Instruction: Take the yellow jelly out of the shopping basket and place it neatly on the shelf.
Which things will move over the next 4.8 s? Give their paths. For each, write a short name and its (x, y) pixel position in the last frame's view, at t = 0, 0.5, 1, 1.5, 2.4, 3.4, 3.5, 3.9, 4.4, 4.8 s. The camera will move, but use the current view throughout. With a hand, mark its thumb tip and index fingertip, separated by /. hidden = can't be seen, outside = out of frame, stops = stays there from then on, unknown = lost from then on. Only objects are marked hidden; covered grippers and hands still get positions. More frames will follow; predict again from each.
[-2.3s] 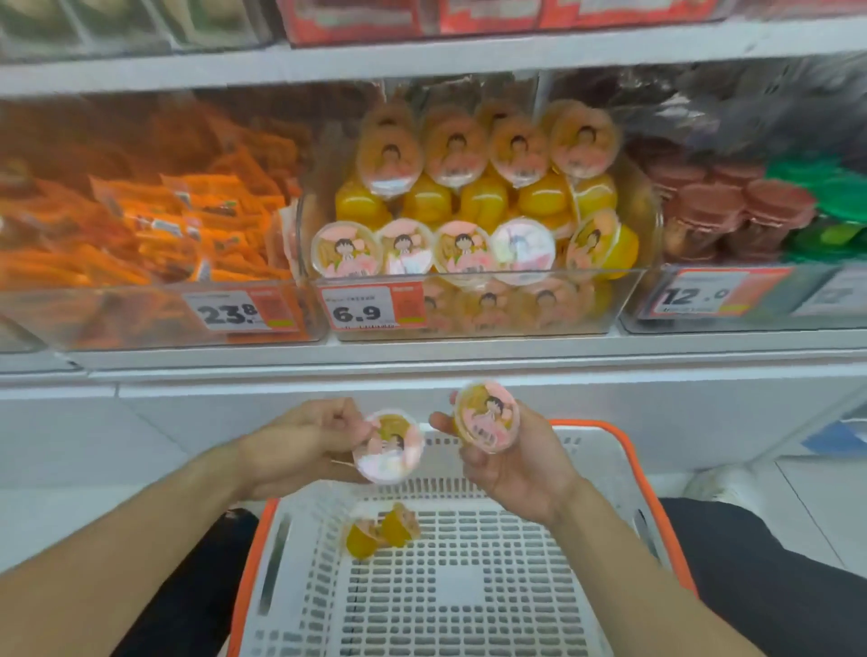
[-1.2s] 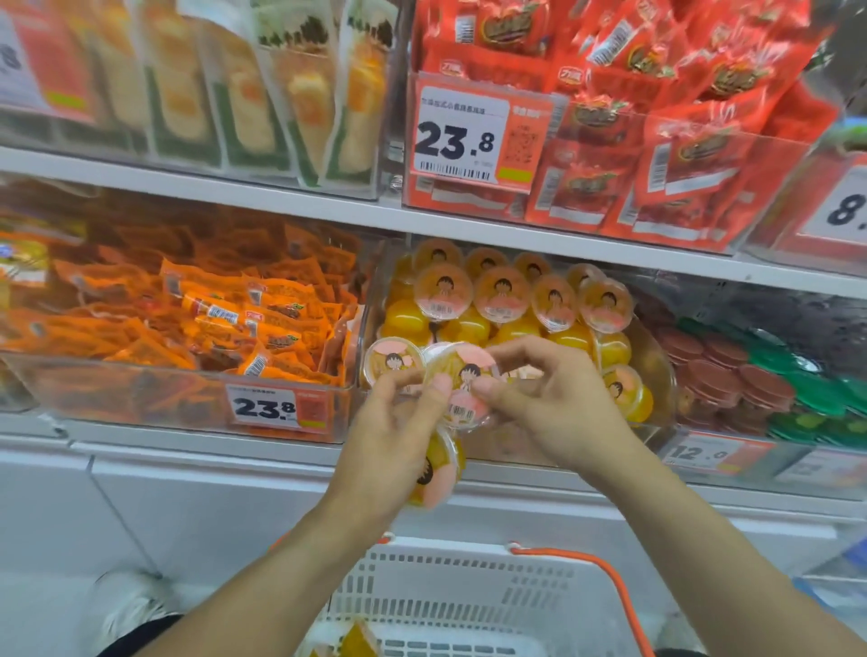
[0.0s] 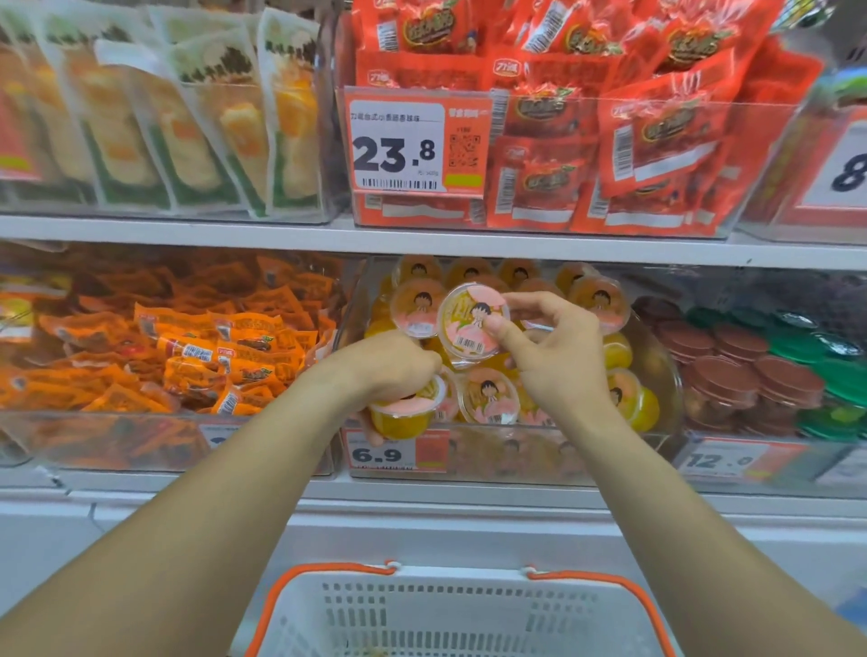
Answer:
yellow jelly cup with pink cartoon lid: (473, 322) (431, 329) (414, 336) (408, 342) (412, 340) (402, 342) (394, 345) (401, 339) (409, 351) (413, 349)
yellow jelly cup with pink cartoon lid: (404, 409) (391, 438) (372, 428) (366, 401) (381, 395) (356, 395) (376, 413) (483, 377) (481, 344) (476, 357)
left hand: (435, 358)/(423, 370) (431, 370)/(444, 370) (410, 363)/(422, 392) (369, 325)/(376, 318) (378, 317)/(376, 323) (359, 338)/(377, 364) (389, 359)/(404, 379) (437, 333)/(455, 346) (385, 350)/(391, 313) (388, 348)/(398, 310)
right hand: (490, 315)/(497, 301) (447, 319)/(454, 301) (432, 328)/(436, 304) (422, 329)/(425, 308) (436, 374)/(417, 309) (426, 339)/(444, 316) (450, 319)/(453, 313) (492, 406)/(498, 359) (479, 314)/(459, 308) (477, 323)/(477, 328)

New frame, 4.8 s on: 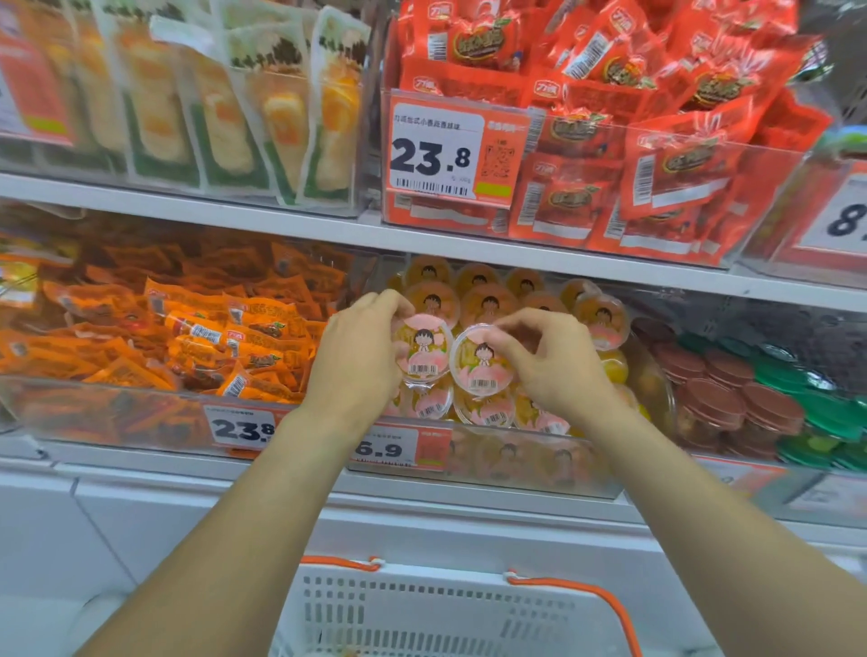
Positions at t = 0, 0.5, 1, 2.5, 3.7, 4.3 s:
yellow jelly cup with pink cartoon lid: (423, 348) (435, 359) (440, 392) (437, 380) (437, 389) (437, 389)
yellow jelly cup with pink cartoon lid: (484, 360) (486, 395) (505, 398) stops
left hand: (398, 345)/(411, 309) (419, 356)/(411, 329) (425, 364)/(434, 356) (405, 348)/(417, 351) (415, 512)/(415, 509) outside
right hand: (487, 328)/(486, 333) (490, 387)/(496, 368) (507, 394)/(521, 382) (517, 373)/(511, 373) (463, 539)/(462, 537) outside

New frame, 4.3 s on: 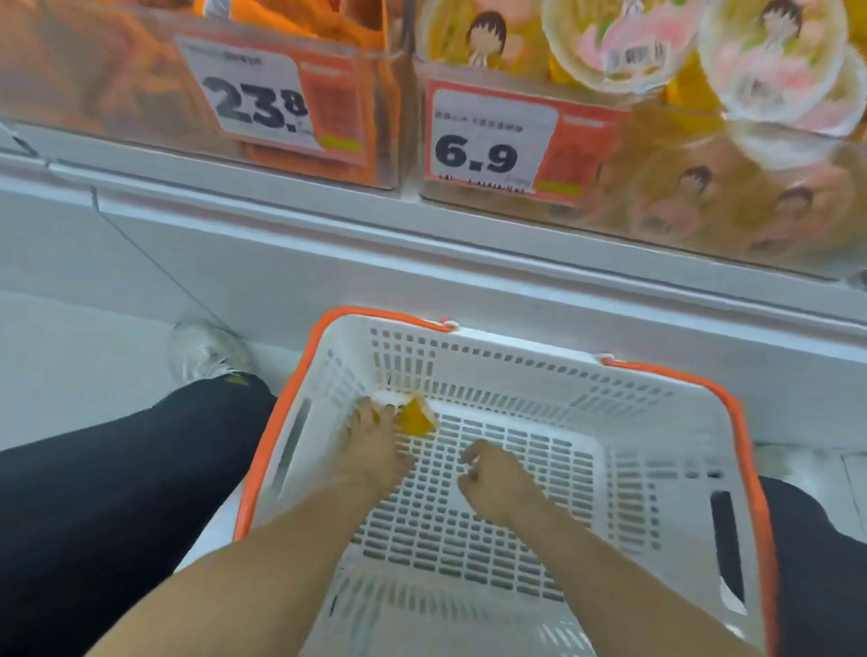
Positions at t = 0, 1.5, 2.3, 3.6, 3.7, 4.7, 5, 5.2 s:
yellow jelly cup with pink cartoon lid: (415, 419) outside outside outside stops
yellow jelly cup with pink cartoon lid: (370, 419) hidden (823, 165) outside outside outside outside outside

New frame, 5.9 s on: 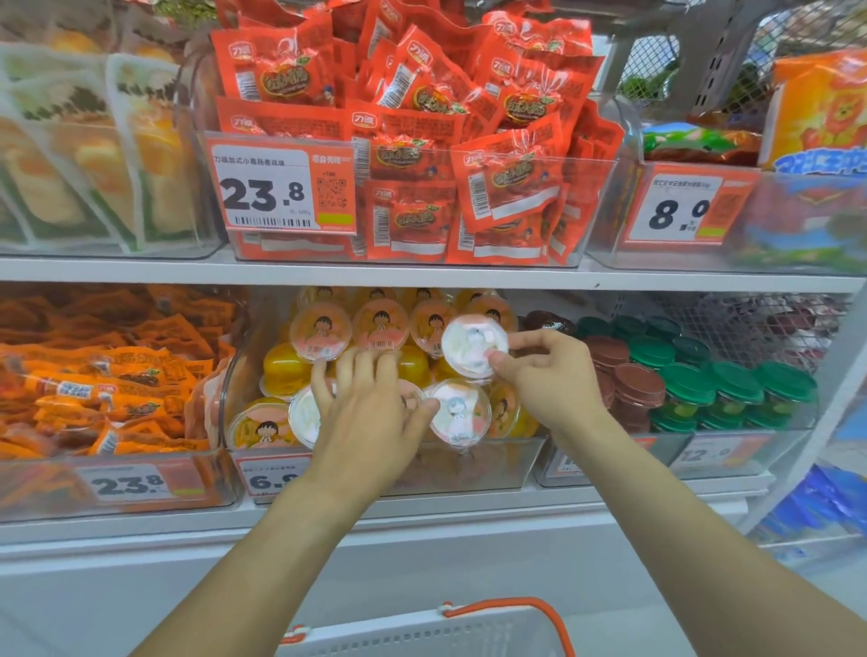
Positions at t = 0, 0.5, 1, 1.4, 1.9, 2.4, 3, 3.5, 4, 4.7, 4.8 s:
yellow jelly cup with pink cartoon lid: (474, 347) (429, 358) stops
left hand: (437, 394)/(401, 368) (410, 387)/(411, 358) (397, 403)/(354, 370) (385, 419)/(356, 373) (389, 350)/(368, 307) (356, 408)/(333, 357) (349, 464)/(293, 401) (342, 494)/(327, 393) (373, 525)/(354, 419) (465, 523)/(475, 428) (520, 527)/(526, 438)
right hand: (487, 351)/(503, 342) (444, 362)/(455, 361) (439, 353)/(459, 331) (401, 411)/(410, 354) (416, 346)/(426, 315) (441, 429)/(447, 358) (369, 504)/(385, 422) (419, 469)/(418, 398) (477, 466)/(473, 402) (580, 408)/(575, 370) (578, 404)/(570, 372)

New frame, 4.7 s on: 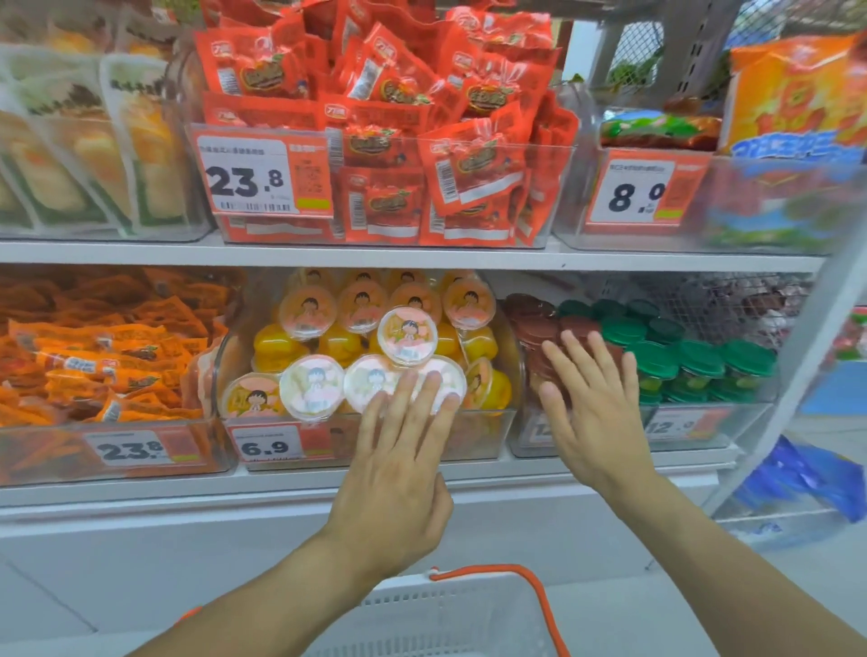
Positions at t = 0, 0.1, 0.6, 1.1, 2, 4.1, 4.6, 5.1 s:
white shopping basket with orange handles: (427, 623) (427, 623) (427, 623) (427, 623) outside hidden hidden hidden
left hand: (438, 484)/(448, 399) (488, 487)/(496, 407) (612, 421)/(598, 341) (613, 430)/(612, 386) outside unknown
right hand: (548, 381)/(547, 347) (546, 377)/(543, 349) (679, 353)/(667, 334) (703, 362)/(706, 341) outside unknown

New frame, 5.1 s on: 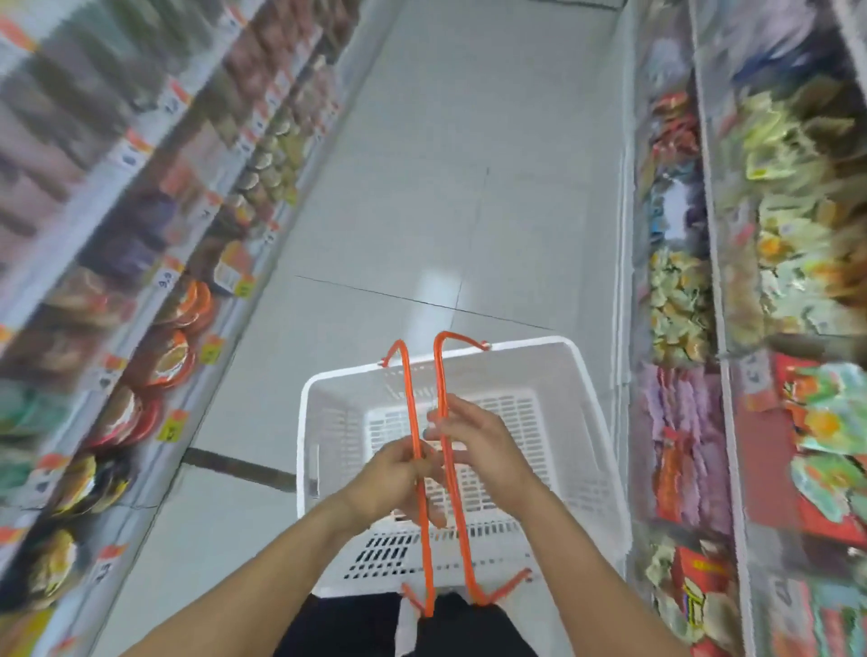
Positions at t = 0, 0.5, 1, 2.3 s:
white shopping basket with orange handles: (454, 463) (393, 149) (380, 59) (325, 90)
left hand: (441, 457)/(436, 458) (376, 177)/(378, 186) (332, 94)/(330, 96) (326, 146)/(327, 145)
right hand: (435, 426)/(425, 416) (441, 117)/(439, 104) (405, 29)/(400, 28) (341, 77)/(334, 76)

